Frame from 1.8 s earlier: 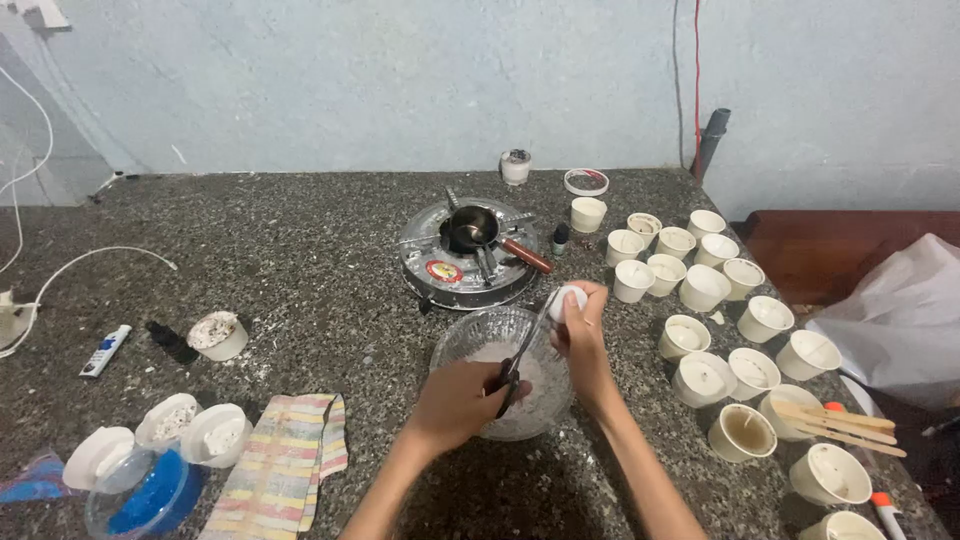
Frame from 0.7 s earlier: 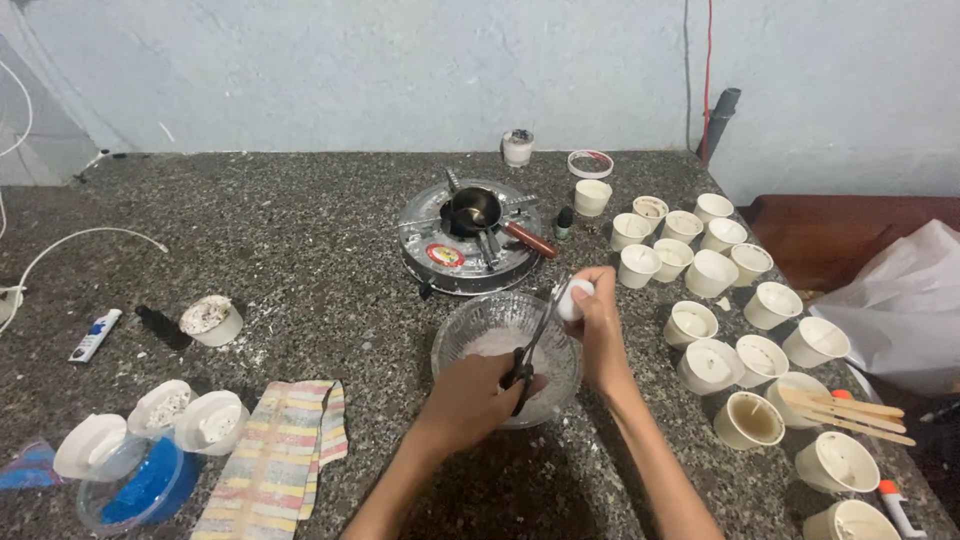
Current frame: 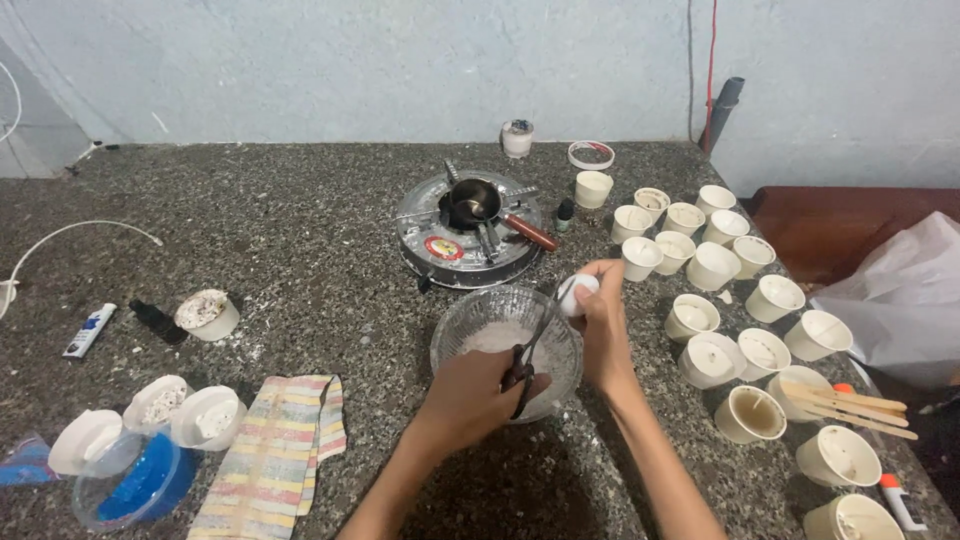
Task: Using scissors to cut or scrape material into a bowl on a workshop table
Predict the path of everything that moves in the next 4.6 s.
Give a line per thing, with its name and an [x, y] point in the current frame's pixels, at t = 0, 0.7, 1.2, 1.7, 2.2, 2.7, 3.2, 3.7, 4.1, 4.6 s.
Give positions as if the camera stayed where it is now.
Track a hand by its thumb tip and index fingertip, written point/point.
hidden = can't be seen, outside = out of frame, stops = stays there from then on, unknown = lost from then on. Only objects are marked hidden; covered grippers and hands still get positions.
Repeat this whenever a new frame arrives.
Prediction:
left hand: [548, 379]/[507, 387] [549, 378]/[498, 392] [541, 366]/[499, 382] [535, 372]/[500, 381] [528, 364]/[506, 356] [524, 372]/[507, 370] [517, 375]/[506, 376] [517, 384]/[500, 381] [518, 374]/[501, 382] [508, 373]/[495, 371]
right hand: [581, 288]/[577, 284] [579, 288]/[577, 284] [576, 270]/[562, 266] [589, 269]/[552, 271] [599, 262]/[565, 275] [604, 263]/[572, 278] [615, 262]/[579, 277] [628, 268]/[578, 284] [623, 268]/[583, 264] [586, 279]/[563, 276]

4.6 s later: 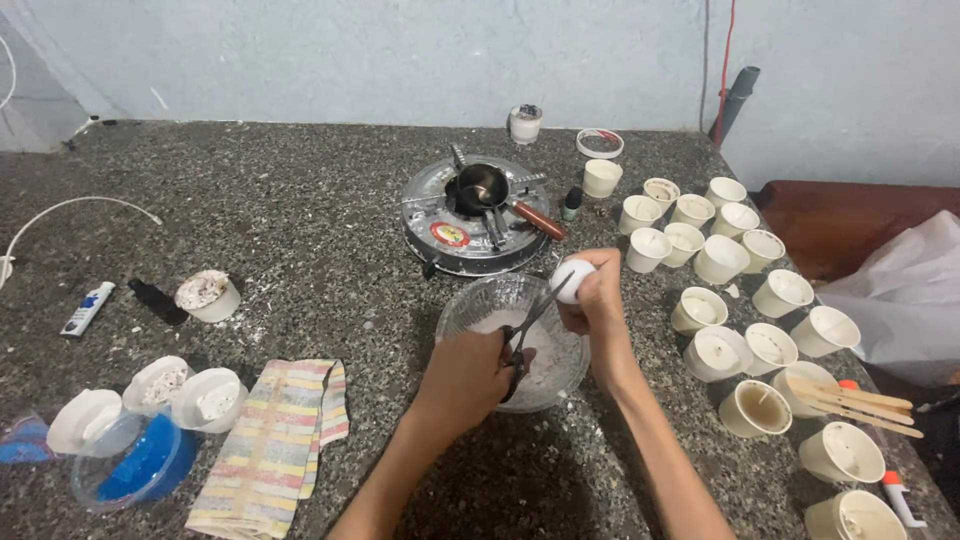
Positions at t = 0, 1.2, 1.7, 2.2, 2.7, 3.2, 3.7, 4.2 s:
black-handled scissors: [523, 328] [525, 330] [522, 335] [534, 333] [533, 341] [534, 348] [533, 343] [526, 343]
left hand: [512, 363]/[499, 361] [525, 359]/[509, 366] [514, 359]/[500, 372] [528, 370]/[515, 371] [544, 365]/[536, 394] [561, 371]/[537, 411] [544, 358]/[522, 389] [556, 353]/[526, 392]

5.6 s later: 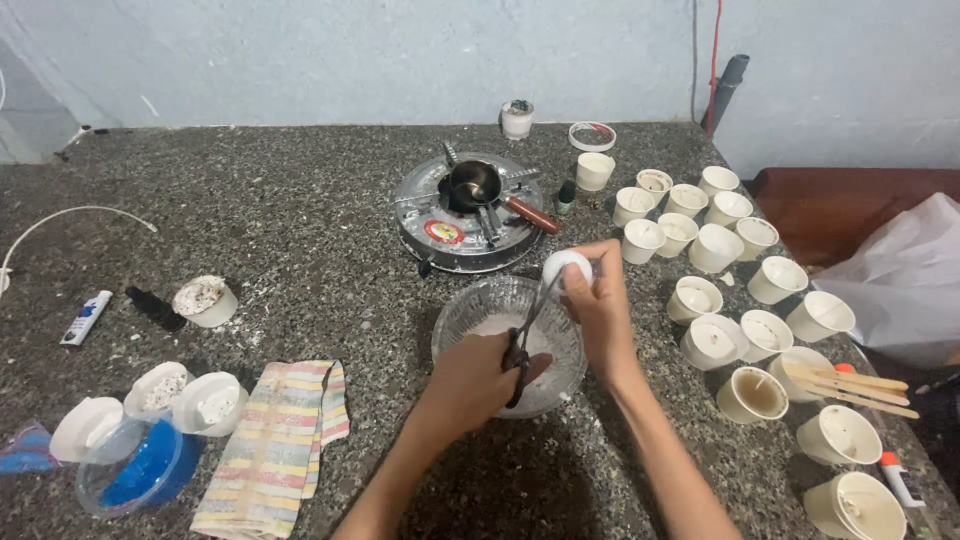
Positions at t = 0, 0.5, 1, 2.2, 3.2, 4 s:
small white wax candle: [566, 272] [573, 269] [565, 277] [564, 289] [585, 274] [597, 270]
left hand: [525, 362]/[515, 348] [558, 356]/[549, 403] [551, 356]/[515, 387] [531, 367]/[509, 344] [525, 368]/[508, 367] [527, 366]/[516, 374]
right hand: [565, 254]/[566, 247] [593, 251]/[578, 246] [577, 260]/[571, 258] [587, 254]/[553, 276] [608, 258]/[580, 252] [614, 261]/[603, 242]

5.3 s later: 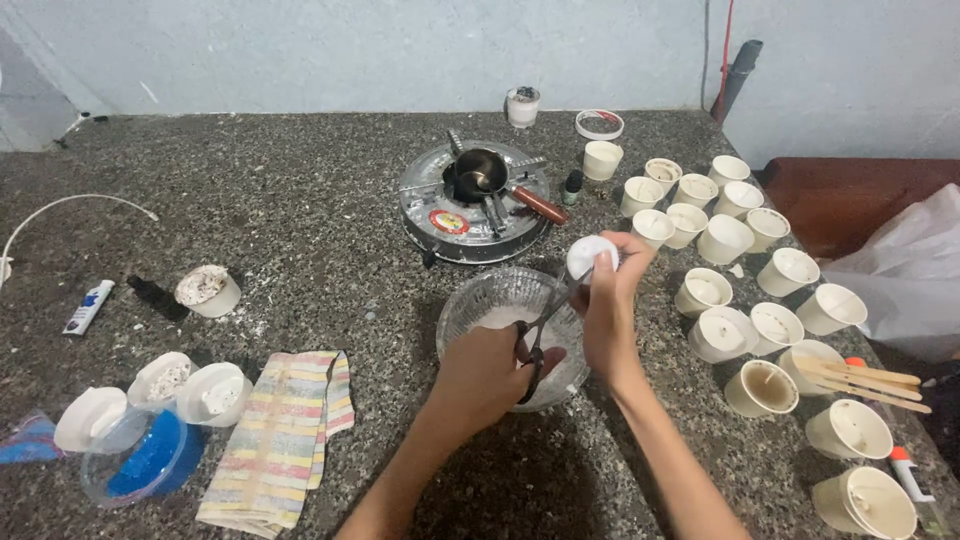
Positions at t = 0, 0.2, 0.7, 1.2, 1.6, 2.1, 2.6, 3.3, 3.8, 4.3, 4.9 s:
black-handled scissors: [540, 326] [541, 325] [534, 318] [531, 318] [531, 313] [531, 312] [525, 321] [526, 304] [535, 306] stops
small white wax candle: [591, 260] [588, 268] [579, 263] [584, 269] [564, 265] [571, 263] [572, 269] [587, 264] [581, 267] [592, 264] [592, 255]
left hand: [545, 353]/[523, 359] [529, 360]/[515, 357] [534, 348]/[513, 340] [518, 344]/[507, 342] [528, 344]/[514, 341] [528, 347]/[512, 349] [520, 355]/[513, 362] [525, 332]/[512, 332] [531, 343]/[504, 306] [531, 341]/[519, 343] [531, 342]/[521, 340]
right hand: [607, 251]/[608, 238] [613, 250]/[600, 238] [605, 245]/[578, 241] [615, 242]/[575, 249] [599, 250]/[558, 250] [599, 245]/[561, 243] [593, 252]/[560, 247] [624, 220]/[555, 268] [618, 241]/[571, 244] [631, 238]/[579, 240] [619, 240]/[592, 236]

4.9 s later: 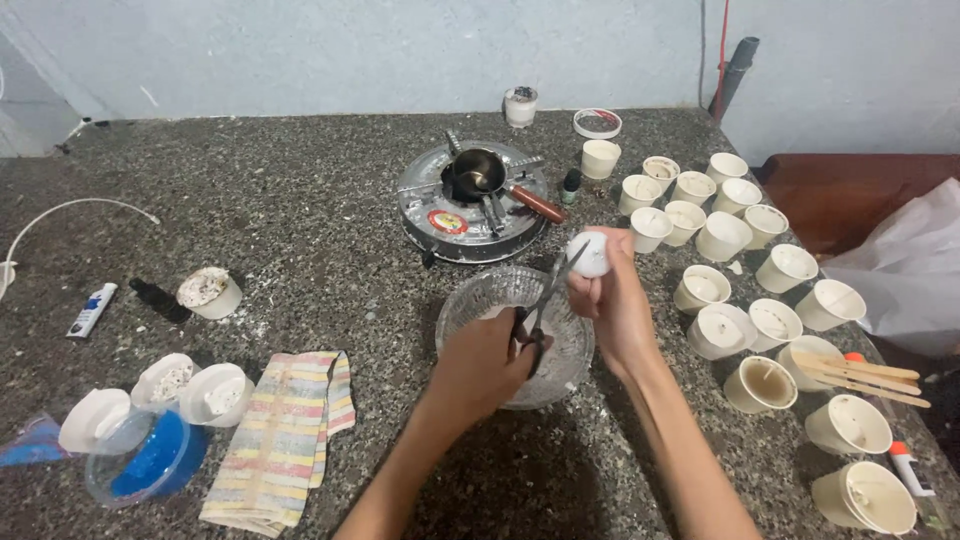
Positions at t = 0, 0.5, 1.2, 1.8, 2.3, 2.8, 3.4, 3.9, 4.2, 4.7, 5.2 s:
right hand: [616, 238]/[590, 234] [597, 243]/[589, 239] [583, 251]/[584, 239] [586, 251]/[576, 234] [619, 238]/[583, 229] [621, 238]/[582, 232] [620, 234]/[585, 230] [615, 236]/[579, 234] [608, 240]/[578, 237] [629, 230]/[560, 263] [601, 240]/[560, 275]

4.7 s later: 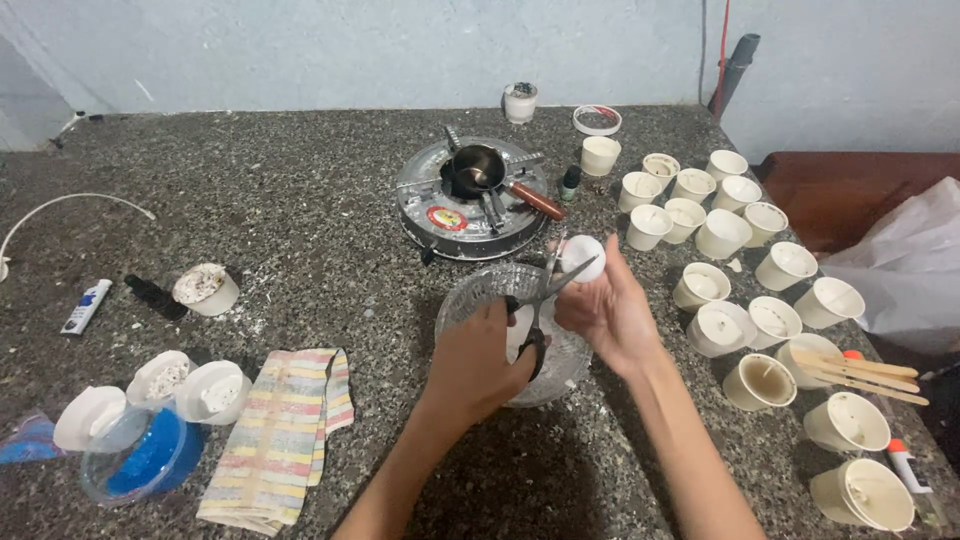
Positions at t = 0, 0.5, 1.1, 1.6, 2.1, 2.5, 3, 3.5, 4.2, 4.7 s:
black-handled scissors: [537, 301] [533, 303] [539, 307] [543, 312] [545, 319] [541, 314] [543, 311] [543, 318] [539, 315] [537, 313]
left hand: [531, 341]/[510, 322] [520, 338]/[504, 329] [534, 349]/[508, 332] [541, 347]/[531, 340] [545, 345]/[542, 371] [537, 352]/[528, 333] [542, 347]/[527, 326] [536, 346]/[538, 353] [526, 347]/[517, 331] [524, 348]/[511, 340]
right hand: [629, 227]/[559, 260] [601, 237]/[559, 273] [600, 237]/[556, 284] [600, 240]/[574, 263] [594, 241]/[577, 246] [595, 242]/[569, 249] [606, 241]/[576, 251] [603, 238]/[588, 238] [615, 232]/[587, 241] [609, 229]/[593, 247]

